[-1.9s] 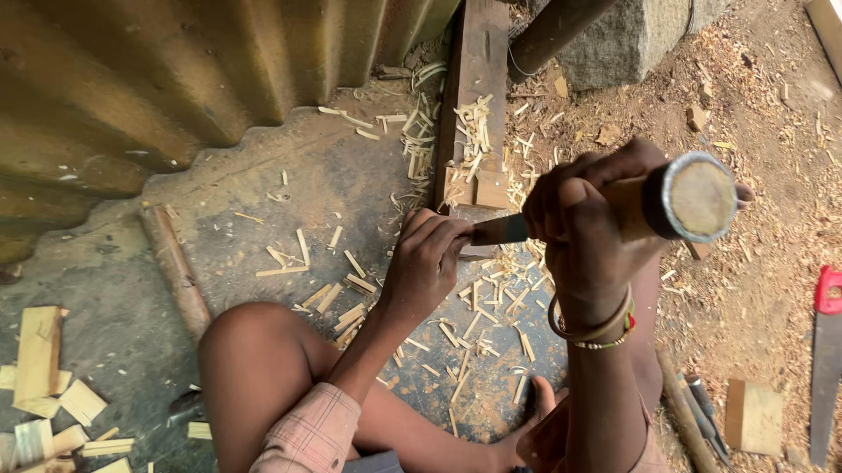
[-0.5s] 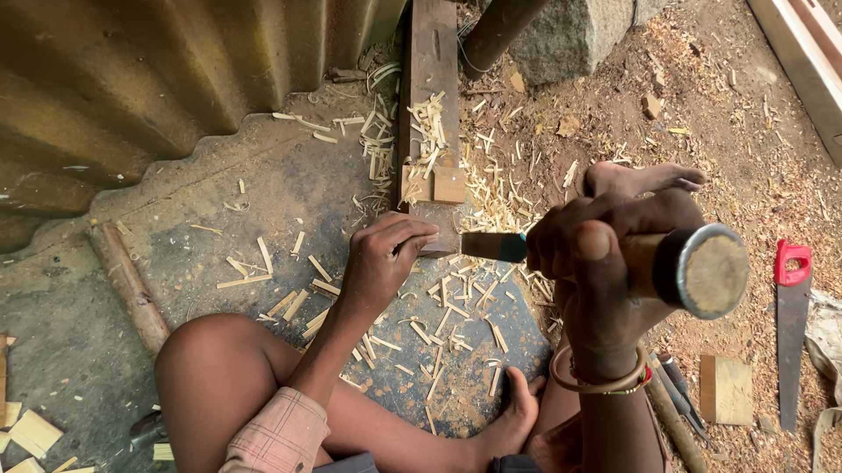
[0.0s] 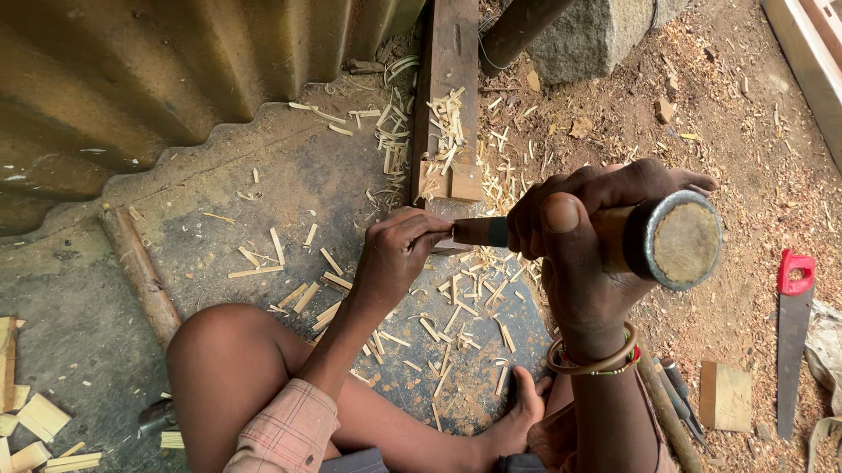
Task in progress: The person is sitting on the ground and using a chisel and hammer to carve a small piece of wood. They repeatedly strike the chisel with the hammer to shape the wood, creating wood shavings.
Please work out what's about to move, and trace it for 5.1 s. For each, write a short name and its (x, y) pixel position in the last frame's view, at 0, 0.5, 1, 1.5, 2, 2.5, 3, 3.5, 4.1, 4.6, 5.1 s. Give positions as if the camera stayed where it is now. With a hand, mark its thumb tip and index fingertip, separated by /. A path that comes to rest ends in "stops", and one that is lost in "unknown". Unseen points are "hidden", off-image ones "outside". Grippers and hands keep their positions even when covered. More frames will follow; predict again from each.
wood-handled chisel with blue blade: (585, 236) (600, 233) (537, 239) (606, 230) (587, 223) (563, 249) (566, 297) (542, 336) (501, 317) (532, 289) (560, 303)
small thin wooden peg: (447, 231) (451, 227) (442, 231) (451, 229) (452, 230) (438, 219) (432, 209) (438, 215) (439, 224) (434, 251) (421, 205)
left hand: (431, 235)/(445, 224) (430, 232)/(445, 225) (431, 235)/(442, 221) (429, 235)/(443, 224) (432, 232)/(441, 224) (423, 221)/(424, 212) (424, 216)/(410, 208) (435, 234)/(427, 225) (433, 246)/(437, 237) (419, 252)/(409, 250) (410, 219)/(415, 204)
right hand: (555, 197)/(586, 210) (601, 202)/(611, 204) (529, 196)/(555, 209) (603, 171)/(620, 201) (567, 171)/(587, 195) (544, 217)/(571, 188) (543, 277)/(553, 284) (524, 386)/(540, 305) (760, 160)/(735, 203) (724, 195)/(692, 199) (729, 197)/(707, 200)

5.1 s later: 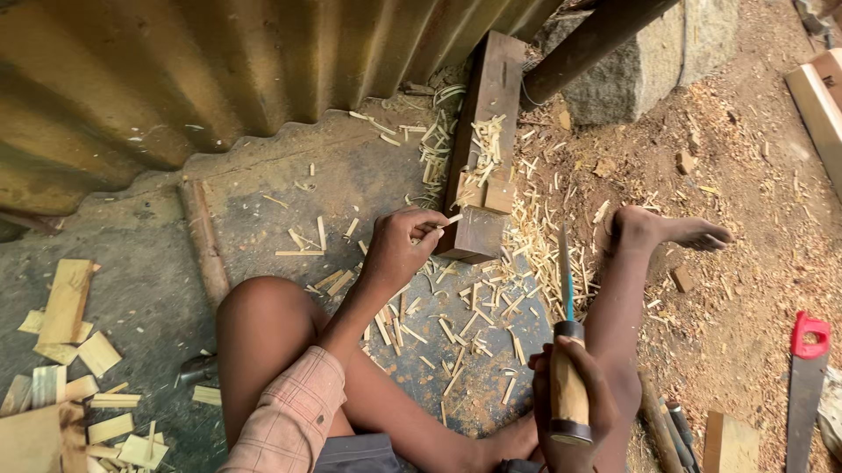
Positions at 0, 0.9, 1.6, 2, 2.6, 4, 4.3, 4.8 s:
wood-handled chisel with blue blade: (568, 334) (485, 350) (500, 343) (504, 334) (493, 315) (505, 336) (496, 328) (483, 310)
small thin wooden peg: (451, 219) (466, 220) (469, 221) (464, 215) (466, 213) (468, 216) (466, 210) (456, 214)
left hand: (440, 231)/(445, 218) (461, 237)/(455, 232) (462, 237)/(456, 235) (459, 230)/(448, 231) (463, 239)/(449, 234) (460, 235)/(454, 235) (459, 231)/(444, 232) (454, 236)/(443, 236)
right hand: (733, 245)/(714, 248) (727, 202)/(719, 215) (499, 383)/(517, 337) (507, 364)/(518, 327) (492, 345)/(506, 310) (505, 363)/(519, 328) (493, 356)/(507, 320) (481, 336)/(500, 301)

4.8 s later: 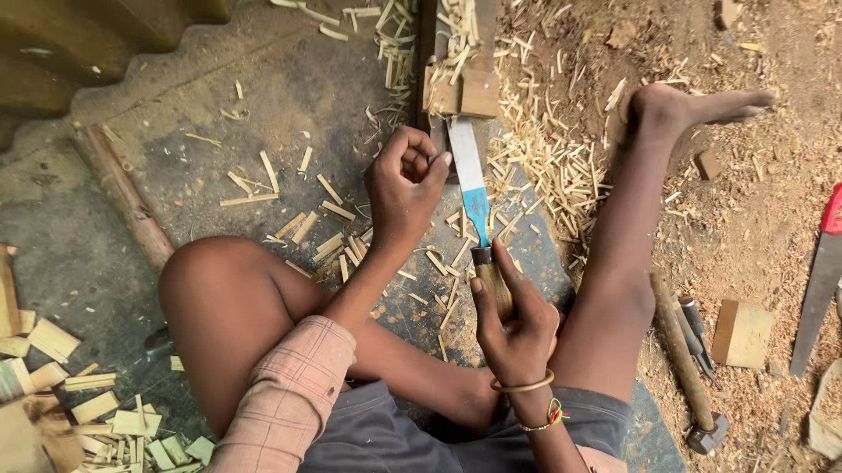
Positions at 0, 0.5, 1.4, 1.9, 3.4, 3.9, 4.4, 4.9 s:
wood-handled chisel with blue blade: (483, 254) (521, 287) (499, 279) (502, 279) (487, 253) (548, 332) (605, 313) (687, 333)
small thin wooden peg: (446, 131) (457, 143) (456, 141) hidden hidden (471, 143) (558, 218) (591, 217)
left hand: (445, 160)/(431, 162) (448, 170)/(448, 158) (446, 158)/(443, 158) (444, 155)/(427, 172) (442, 159)/(415, 149) (475, 169)/(455, 159) (543, 233)/(538, 216) (598, 218)/(585, 208)
right hand: (480, 284)/(503, 242) (515, 319)/(541, 277) (496, 309)/(514, 265) (500, 308)/(515, 264) (484, 275)/(502, 233) (547, 356)/(568, 312) (603, 345)/(616, 305) (673, 365)/(693, 330)

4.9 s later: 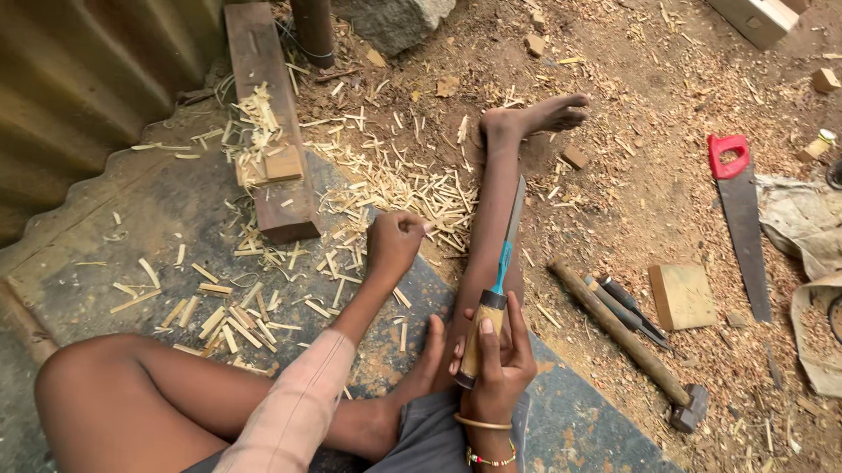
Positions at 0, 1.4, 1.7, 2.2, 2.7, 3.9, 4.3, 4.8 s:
wood-handled chisel with blue blade: (497, 292) (469, 275) (461, 278) (448, 286) (363, 292) (200, 144) (193, 139) (188, 137)
small thin wooden peg: hidden hidden hidden (233, 268) (223, 191) (253, 195) stops
left hand: (430, 226)/(421, 222) (196, 298)/(204, 292) (207, 305)/(204, 291) (228, 283)/(226, 261) (226, 205)/(222, 189) (249, 204)/(248, 194) stops
right hand: (486, 323)/(511, 288) (466, 311)/(486, 273) (456, 311)/(478, 275) (446, 325)/(465, 286) (403, 356)/(383, 279) (155, 102)/(190, 109) (148, 94)/(186, 102) (143, 87)/(178, 98)

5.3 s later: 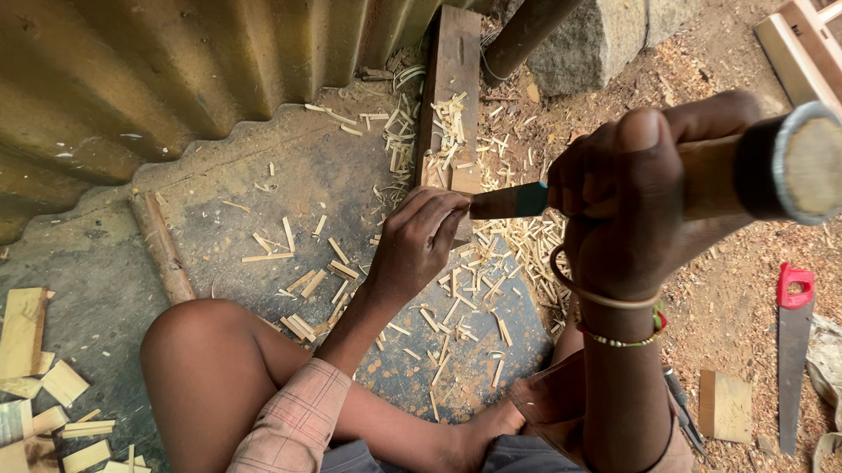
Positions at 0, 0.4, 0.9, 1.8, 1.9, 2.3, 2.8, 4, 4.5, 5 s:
wood-handled chisel with blue blade: (638, 187) (567, 167) (573, 182) (573, 181) (573, 180) (602, 175) (573, 175) (518, 190) (546, 263) (468, 309)
small thin wooden peg: (468, 206) (459, 209) (459, 216) (457, 214) (457, 215) (463, 211) (458, 211) hidden (445, 221) (452, 207)
left hand: (458, 217)/(461, 204) (449, 220)/(451, 209) (438, 230)/(453, 215) (437, 228)/(452, 212) (439, 227)/(452, 213) (437, 223)/(456, 208) (433, 222)/(455, 205) (434, 220)/(445, 203) (433, 221)/(442, 207) (440, 229)/(442, 220)
right hand: (644, 122)/(656, 148) (550, 113)/(576, 128) (560, 131)/(596, 140) (558, 124)/(577, 156) (556, 124)/(577, 152) (584, 113)/(606, 142) (549, 102)/(561, 132) (498, 138)/(529, 140) (563, 261)/(556, 265) (712, 149)/(728, 209)

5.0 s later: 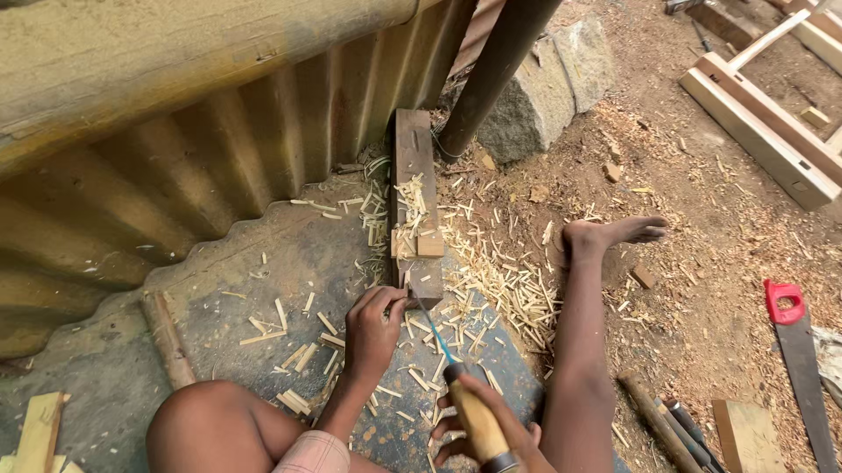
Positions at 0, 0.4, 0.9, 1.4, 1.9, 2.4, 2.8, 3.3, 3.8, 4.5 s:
wood-handled chisel with blue blade: (455, 373) (467, 402) (472, 401) (482, 399) (472, 401) (474, 393) (475, 400) (458, 408) (464, 390) (458, 384)
left hand: (400, 300)/(400, 292) (407, 311)/(408, 305) (414, 314)/(411, 310) (407, 303)/(402, 306) (409, 299)/(402, 299) (406, 301)/(403, 295) (406, 312)/(405, 304) (405, 308)/(400, 310) (403, 300)/(395, 304) (400, 300)/(378, 302)
right hand: (615, 194)/(650, 238) (646, 217)/(656, 240) (471, 439)/(486, 390) (478, 436)/(494, 392) (471, 441)/(483, 397) (475, 434)/(484, 390) (474, 436)/(484, 393) (461, 443)/(470, 398) (468, 424)/(472, 384) (466, 419)/(466, 372)

